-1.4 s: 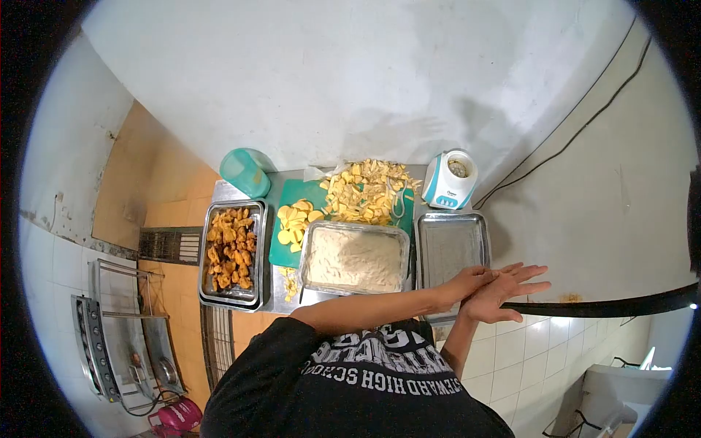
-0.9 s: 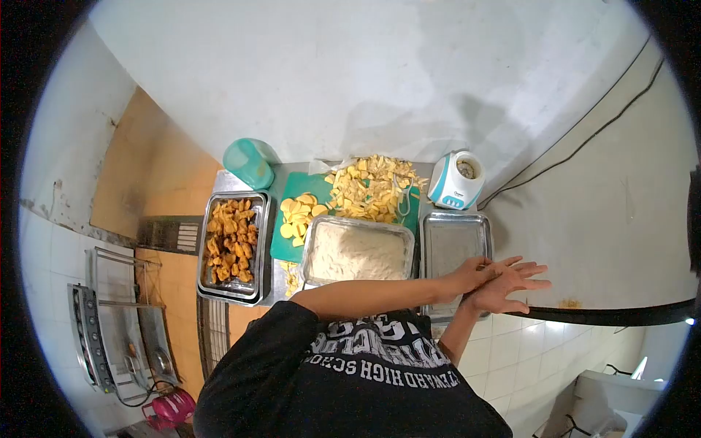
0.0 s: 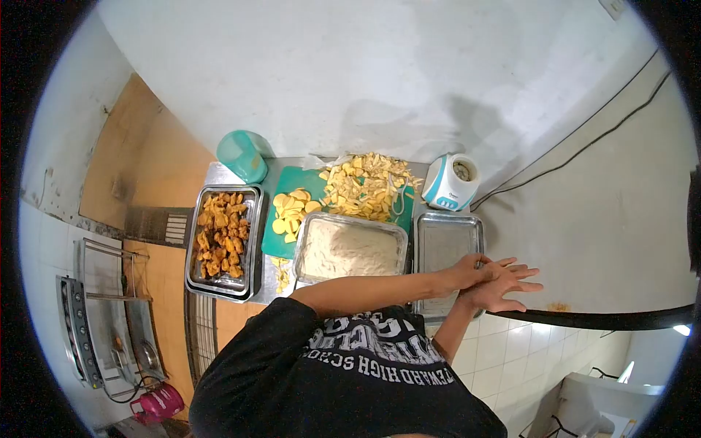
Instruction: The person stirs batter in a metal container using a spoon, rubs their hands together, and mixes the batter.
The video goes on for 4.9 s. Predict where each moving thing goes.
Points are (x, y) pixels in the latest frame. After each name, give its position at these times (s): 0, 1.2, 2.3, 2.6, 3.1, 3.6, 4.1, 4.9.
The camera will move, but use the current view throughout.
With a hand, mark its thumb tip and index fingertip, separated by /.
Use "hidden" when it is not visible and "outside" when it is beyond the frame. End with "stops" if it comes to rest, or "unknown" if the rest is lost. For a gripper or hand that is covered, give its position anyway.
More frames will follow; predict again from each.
left hand: (497, 271)/(491, 262) (485, 271)/(476, 254) (488, 276)/(490, 252) (488, 261)/(491, 239) (494, 259)/(490, 239) (493, 286)/(497, 258) (489, 250)/(478, 224) (498, 280)/(499, 247)
right hand: (522, 302)/(538, 276) (522, 295)/(526, 263) (499, 279)/(484, 252) (497, 277)/(484, 250) (508, 277)/(488, 247) (512, 274)/(496, 245) (488, 277)/(467, 248) (502, 289)/(482, 259)

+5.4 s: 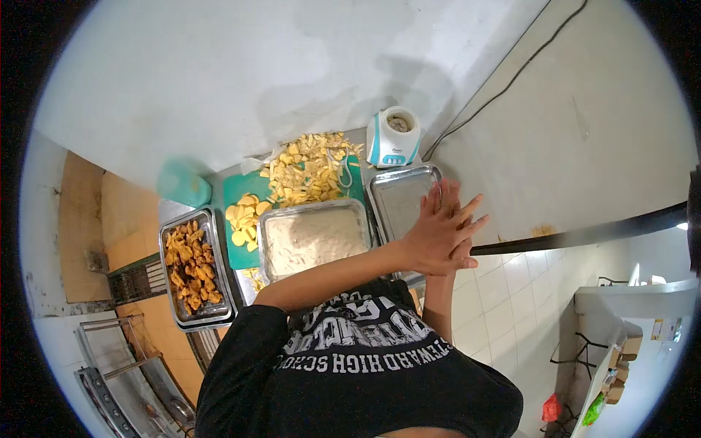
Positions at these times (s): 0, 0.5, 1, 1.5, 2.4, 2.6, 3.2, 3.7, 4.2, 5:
left hand: (475, 266)/(483, 215) (466, 269)/(475, 216) (472, 257)/(474, 218) (470, 250)/(470, 199) (450, 268)/(461, 198) (445, 252)/(461, 207) (439, 216)/(443, 193) (438, 200)/(440, 197) (449, 189)/(450, 189) (443, 183)/(445, 202)
right hand: (479, 227)/(462, 198) (462, 220)/(442, 193) (462, 214)/(441, 191) (478, 199)/(462, 196) (471, 195)/(450, 203) (476, 196)/(459, 200) (458, 201)/(439, 203) (444, 204)/(434, 195) (452, 214)/(447, 188) (450, 225)/(445, 196)

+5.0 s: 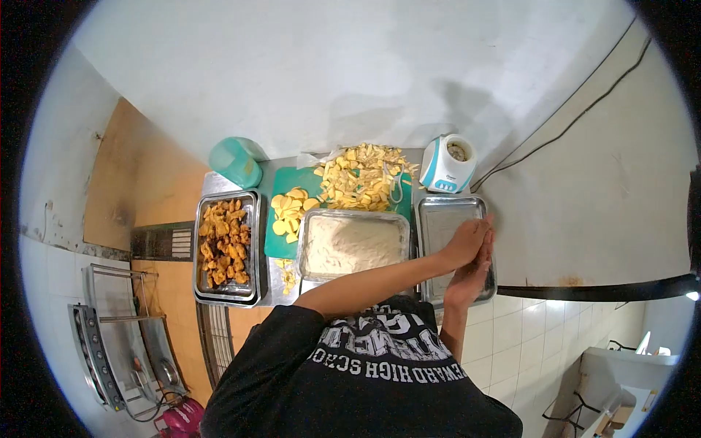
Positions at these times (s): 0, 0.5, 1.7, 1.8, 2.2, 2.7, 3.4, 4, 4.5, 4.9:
left hand: (490, 216)/(489, 235) (494, 219)/(497, 231) (471, 277)/(471, 275) (467, 280)/(467, 278) (461, 262)/(457, 259) (461, 252)/(462, 245) (459, 246)/(455, 243) (454, 244)/(462, 226) (457, 248)/(465, 232) (466, 254)/(474, 241)
right hand: (490, 257)/(490, 229) (498, 256)/(491, 228) (528, 253)/(530, 245) (524, 255)/(520, 255) (481, 244)/(487, 233) (472, 242)/(471, 233) (474, 246)/(477, 243) (456, 246)/(456, 240) (457, 240)/(454, 233) (475, 240)/(471, 235)

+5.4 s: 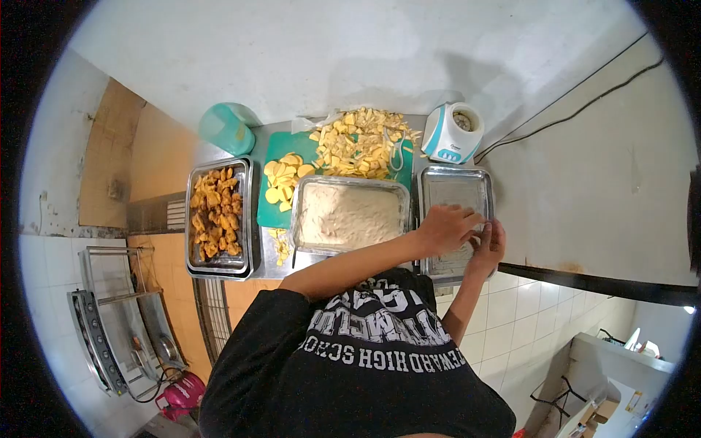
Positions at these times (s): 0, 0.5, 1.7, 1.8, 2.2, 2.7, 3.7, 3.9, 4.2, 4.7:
metal spoon: (295, 254) (295, 254) (295, 254) (295, 254) (295, 254) (295, 254) (285, 245) (296, 220) (301, 204) (289, 227)
left hand: (469, 235)/(472, 222) (476, 231)/(494, 211) (478, 274)/(501, 239) (495, 255)/(508, 215) (507, 244)/(514, 208) (441, 245)/(443, 243) (267, 217)/(269, 209) (264, 213)/(266, 206) (276, 217)/(279, 205) (278, 219)/(284, 206)
right hand: (491, 226)/(491, 219) (479, 223)/(470, 208) (525, 235)/(517, 215) (505, 235)/(498, 214) (514, 230)/(501, 208) (532, 225)/(533, 220) (299, 252)/(295, 252) (305, 227)/(303, 225) (310, 196)/(310, 193) (301, 227)/(291, 225)

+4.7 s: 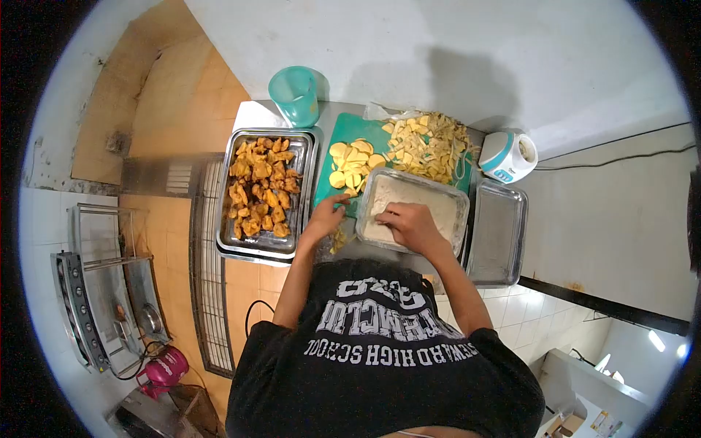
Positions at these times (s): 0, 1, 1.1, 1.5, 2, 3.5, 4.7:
metal spoon: (378, 220) (383, 222) (394, 210) (390, 221) (387, 210) (392, 208) (410, 218)
left hand: (342, 206)/(347, 193) (358, 208)/(357, 202) (357, 209)/(356, 203) (359, 216)/(359, 209) (356, 220)/(357, 210) stops
right hand: (389, 222)/(380, 219) (402, 225)/(392, 221) (411, 212)/(402, 207) (407, 227)/(399, 222) (402, 220)/(395, 214) (405, 215)/(401, 209) (422, 223)/(417, 218)

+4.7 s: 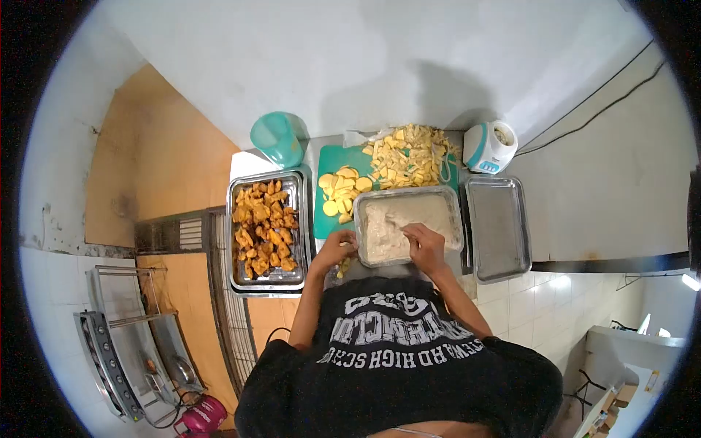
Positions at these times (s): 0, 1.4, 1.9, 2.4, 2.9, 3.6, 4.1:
metal spoon: (396, 227) (409, 223) (415, 228) (402, 226) (424, 209) (403, 215) (429, 206)
right hand: (414, 230)/(407, 226) (423, 224)/(418, 220) (433, 224)/(428, 224) (414, 221)/(414, 222) (439, 206)/(435, 204) (413, 216)/(413, 215) (448, 195)/(445, 192)

